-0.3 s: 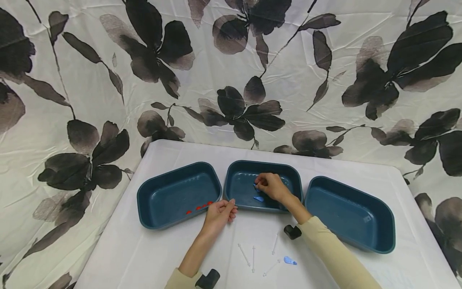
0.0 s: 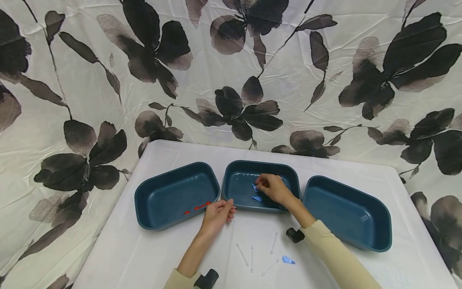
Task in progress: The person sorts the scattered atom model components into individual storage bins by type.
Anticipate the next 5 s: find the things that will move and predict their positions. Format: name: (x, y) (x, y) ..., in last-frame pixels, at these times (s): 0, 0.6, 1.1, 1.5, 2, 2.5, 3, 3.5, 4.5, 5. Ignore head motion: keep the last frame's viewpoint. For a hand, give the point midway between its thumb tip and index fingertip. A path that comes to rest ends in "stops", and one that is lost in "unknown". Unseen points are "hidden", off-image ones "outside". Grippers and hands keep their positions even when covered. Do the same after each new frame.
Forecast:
blue teardrop-shaped piece: (288, 260) (288, 260) (288, 260) (288, 260) (288, 260) (288, 260) (288, 260) (288, 259) (284, 246) (283, 226)
right hand: (250, 184) (256, 188) (265, 191) (272, 196) (277, 206) (281, 220) (282, 238) (279, 253) (277, 243) (276, 224)

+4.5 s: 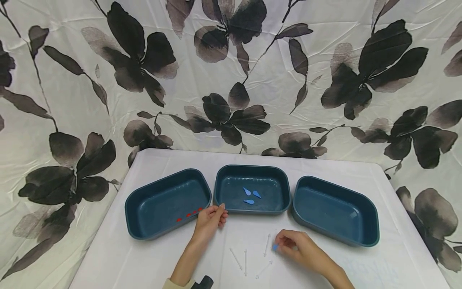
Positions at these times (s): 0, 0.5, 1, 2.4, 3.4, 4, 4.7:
blue teardrop-shaped piece: (276, 247) (274, 227) (275, 210) (263, 197) (259, 202) stops
right hand: (269, 245) (267, 226) (267, 209) (257, 196) (253, 199) (255, 198) (262, 194)

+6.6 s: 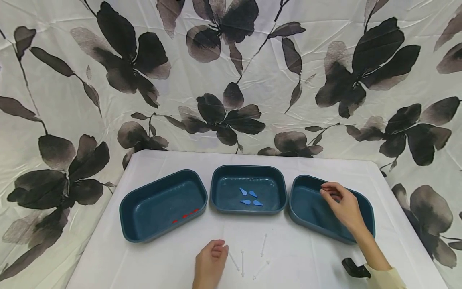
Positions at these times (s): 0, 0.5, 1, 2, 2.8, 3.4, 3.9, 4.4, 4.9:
thin white connector stick: (233, 260) (233, 260) (237, 266) (232, 256) (238, 242) (245, 235) (255, 222) (268, 210) (276, 202)
left hand: (221, 243) (225, 248) (228, 249) (225, 249) (232, 235) (241, 220) (252, 210) (262, 201) (271, 193)
right hand: (313, 188) (328, 189) (344, 190) (356, 196) stops

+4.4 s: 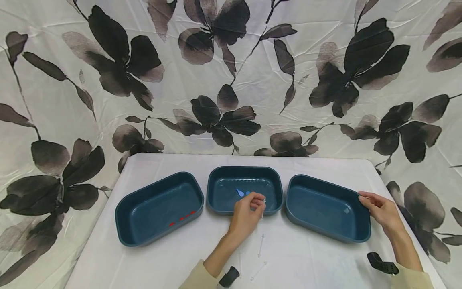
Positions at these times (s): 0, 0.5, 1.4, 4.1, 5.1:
thin white connector stick: (263, 210) (272, 203) (292, 196) hidden hidden
left hand: (258, 201) (267, 194) (286, 188) unknown

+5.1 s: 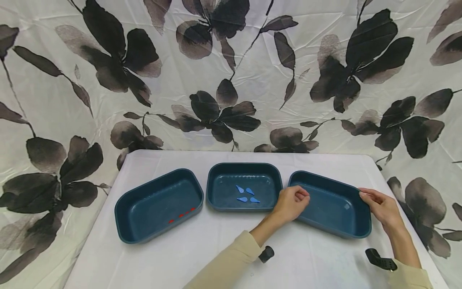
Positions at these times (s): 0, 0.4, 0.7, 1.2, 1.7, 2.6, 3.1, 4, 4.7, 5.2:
thin white connector stick: hidden hidden hidden hidden hidden (240, 266) (241, 260) (241, 246) (247, 235) (254, 227)
left hand: (301, 197) (292, 200) (286, 202) (274, 211) (260, 220) (237, 238) (236, 247) (234, 240) (241, 227) (249, 219)

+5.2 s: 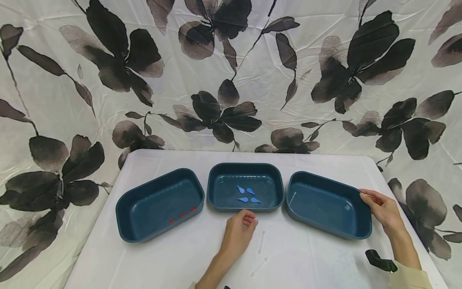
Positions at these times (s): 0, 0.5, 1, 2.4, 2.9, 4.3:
thin white connector stick: (255, 227) (261, 219) (269, 210) (295, 197) (302, 198) hidden
left hand: (249, 219) (257, 209) (264, 200) (290, 186) (298, 189) (301, 199)

